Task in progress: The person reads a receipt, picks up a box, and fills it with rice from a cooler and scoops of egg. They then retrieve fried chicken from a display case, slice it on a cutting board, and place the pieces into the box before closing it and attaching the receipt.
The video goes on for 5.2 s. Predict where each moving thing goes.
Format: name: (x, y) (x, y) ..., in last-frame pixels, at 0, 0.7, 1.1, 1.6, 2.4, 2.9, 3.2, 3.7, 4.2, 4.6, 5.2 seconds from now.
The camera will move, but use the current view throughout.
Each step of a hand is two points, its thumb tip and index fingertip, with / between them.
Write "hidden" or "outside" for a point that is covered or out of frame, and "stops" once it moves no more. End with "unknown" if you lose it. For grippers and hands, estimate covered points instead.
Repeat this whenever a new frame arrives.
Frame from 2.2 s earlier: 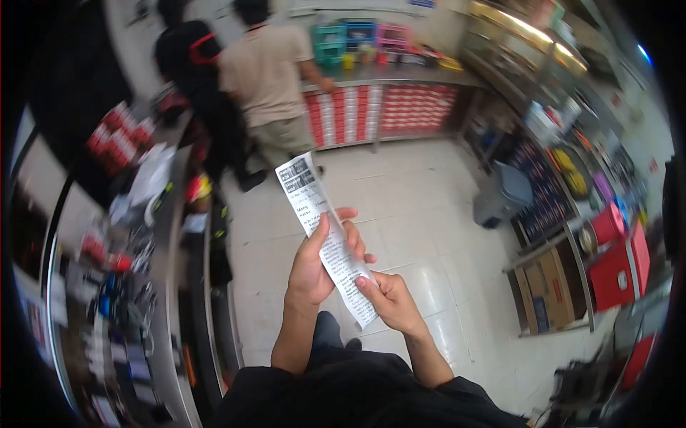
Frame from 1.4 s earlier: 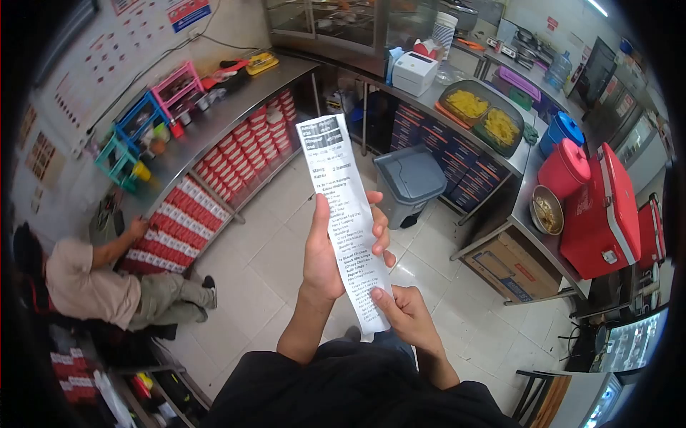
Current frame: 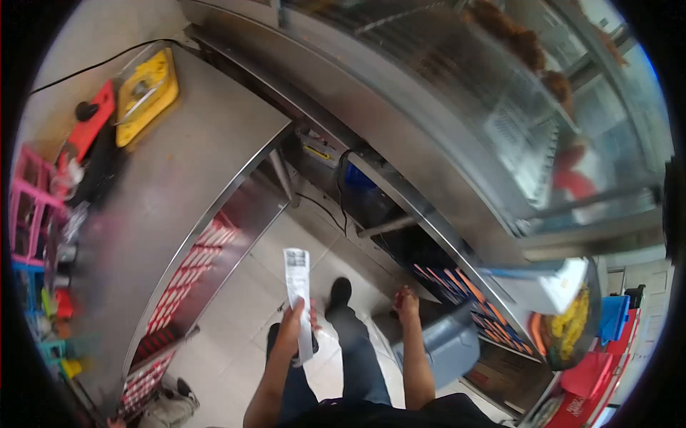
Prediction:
long white paper receipt: (299, 300) (306, 233) (309, 224) (351, 229) (371, 183) (315, 186) (169, 225) (64, 326) (88, 330) (83, 340) (103, 262)
orange cardboard takeout box: hidden hidden hidden hidden (388, 194) (330, 219) (222, 272) (81, 309) (87, 315) (61, 294) (61, 294)
orange cardboard takeout box: hidden hidden hidden hidden hidden hidden hidden (61, 244) (50, 243) (85, 236) (77, 231)
blue plastic container lid: (359, 178) (367, 160) (363, 161) (363, 161) (363, 161) (363, 161) (363, 161) (363, 161) (363, 161) (363, 161) hidden
left hand: (300, 298)/(312, 302) (306, 236)/(311, 241) (307, 229)/(312, 233) (344, 235)/(350, 240) (386, 195)/(376, 181) (312, 214)/(315, 198) (169, 258)/(198, 247) (60, 322)/(71, 322) (84, 336)/(96, 327) (75, 331)/(84, 335) (102, 264)/(107, 261)
right hand: (405, 284)/(400, 288) (377, 174)/(380, 174) (432, 162)/(452, 159) (453, 173)/(461, 167) (441, 181)/(446, 178) (370, 240)/(380, 228) (316, 309)/(323, 283) (73, 290)/(59, 258) (53, 272)/(62, 276) (88, 250)/(90, 204) (43, 218)/(45, 215)

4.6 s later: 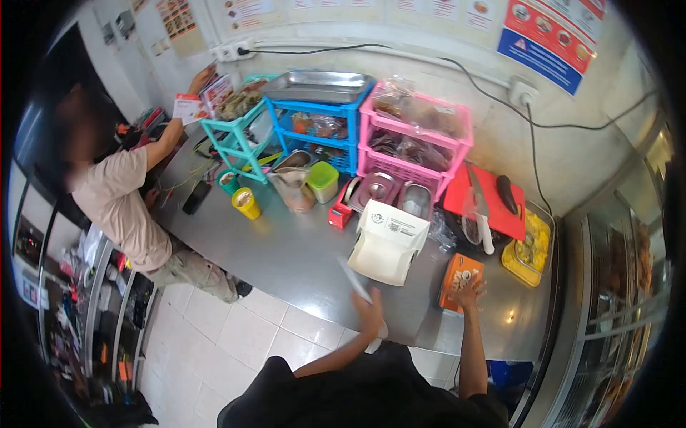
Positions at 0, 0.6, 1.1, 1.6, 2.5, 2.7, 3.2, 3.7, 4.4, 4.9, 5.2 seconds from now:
long white paper receipt: (362, 291) (431, 287) outside hidden hidden hidden hidden hidden hidden outside outside
left hand: (375, 287)/(362, 286) (435, 292)/(430, 287) outside unknown
right hand: (448, 284)/(476, 271) (503, 288)/(499, 280) outside unknown

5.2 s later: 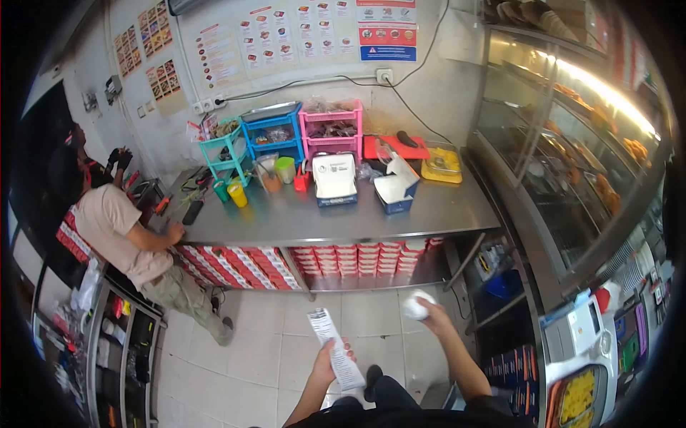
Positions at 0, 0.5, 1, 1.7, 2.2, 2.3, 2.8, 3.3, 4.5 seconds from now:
long white paper receipt: (336, 349) (276, 183) (293, 131) (390, 158) (399, 158) (394, 155) (411, 141) (429, 168) (377, 183)
orange cardboard takeout box: (396, 187) (396, 187) (396, 187) (415, 179) (418, 179) (410, 180) (404, 178) stops
white wrapped rice ball: (416, 307) (333, 182) (335, 184) stops
white wrapped rice ball: (422, 302) (336, 180) (377, 177) (412, 174) (413, 178) (408, 186) (403, 185) stops
small metal scoop: hidden hidden hidden (441, 165) (441, 165) (441, 165) (439, 162) (450, 157) (397, 176)
left hand: (332, 337)/(345, 338) (262, 182)/(286, 178) (283, 131)/(303, 129) (394, 166)/(385, 156) (396, 163)/(394, 160) (392, 159)/(390, 158) (417, 141)/(420, 145) (429, 163)/(432, 167) (385, 185)/(379, 187)
right hand: (419, 298)/(416, 295) (334, 171)/(335, 175) (377, 177)/(384, 182) (411, 173)/(417, 176) (410, 175)/(411, 178) (408, 183)/(411, 185) (446, 162)/(448, 161) (450, 160)/(450, 160) (403, 182)/(405, 183)

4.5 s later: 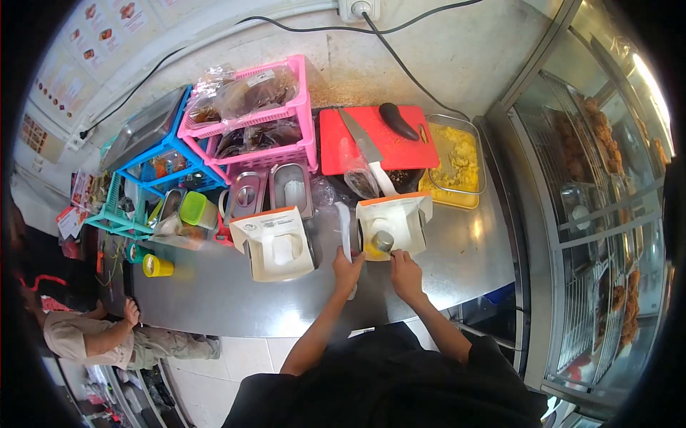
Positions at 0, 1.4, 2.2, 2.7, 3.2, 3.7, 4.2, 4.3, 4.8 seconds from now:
long white paper receipt: (346, 244) (432, 189) (238, 269) (243, 270) (326, 177) (366, 150) (472, 192) (487, 204) (524, 254)
small metal scoop: (384, 243) (450, 179) (339, 236) (271, 249) (453, 168) (460, 159) stops
left hand: (361, 250)/(351, 249) (433, 182)/(436, 183) (251, 270)/(244, 274) (252, 272)/(253, 273) (340, 192)/(331, 192) (363, 167)/(358, 164) (459, 208)/(458, 196) (471, 218)/(472, 205) (512, 259)/(515, 245)
right hand: (394, 256)/(396, 255) (453, 175)/(453, 179) (360, 236)/(357, 240) (277, 260)/(281, 258) (460, 170)/(458, 177) (355, 164)/(347, 159) (449, 166)/(449, 170) (468, 180)/(469, 186) (518, 208)/(519, 206)

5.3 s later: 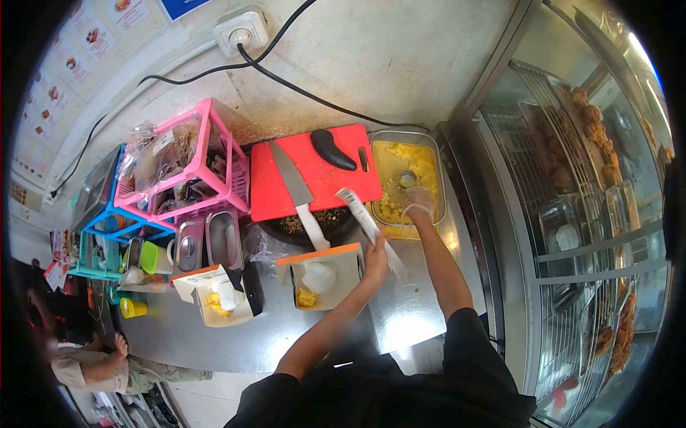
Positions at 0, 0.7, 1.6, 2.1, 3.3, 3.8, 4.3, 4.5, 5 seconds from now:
long white paper receipt: (371, 231) (362, 250) (280, 293) (262, 303) (192, 337) (181, 353) (120, 341) (95, 318) (82, 299)
small metal scoop: (408, 182) (400, 203) (307, 274) (419, 214) (200, 303) (359, 247) hidden hidden hidden
left hand: (379, 227)/(385, 226) (373, 252)/(385, 245) (289, 294)/(287, 294) (268, 300)/(275, 300) (194, 333)/(199, 331) (170, 348)/(181, 342) (112, 341)/(122, 332) (89, 319)/(96, 308) (79, 302)/(83, 291)
right hand: (404, 191)/(411, 189) (412, 210)/(412, 224) (336, 284)/(327, 274) (419, 222)/(422, 217) (214, 306)/(219, 301) (382, 258)/(375, 266) (152, 273)/(155, 249) (143, 250)/(147, 240) (160, 215)/(163, 208)

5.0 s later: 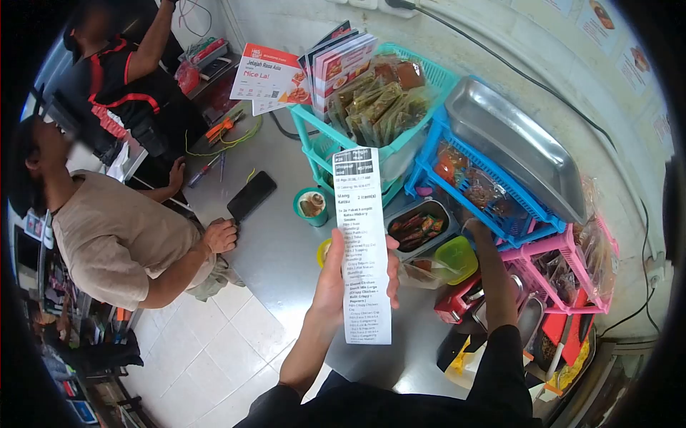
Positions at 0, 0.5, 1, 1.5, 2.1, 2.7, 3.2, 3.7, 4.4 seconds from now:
long white paper receipt: (363, 246) (408, 302) (458, 390) (409, 351) (393, 325) (484, 389) (499, 375) (497, 370) (499, 392)
small green sauce packet: hidden (488, 259) (485, 359) (476, 351) stops
left hand: (330, 229)/(395, 242) (370, 282)/(432, 291) (443, 376)/(477, 379) (379, 340)/(429, 343) (371, 309)/(409, 315) (485, 378)/(499, 376) (484, 364)/(515, 368) (475, 359)/(516, 368) (481, 384)/(520, 384)
right hand: (470, 210)/(473, 204) (490, 254)/(492, 244) (492, 361)/(498, 357) (481, 258)/(480, 256) (471, 233)/(470, 234) (539, 392)/(541, 391) (607, 278)/(605, 273) (603, 233)/(602, 221) (582, 222)/(584, 214)

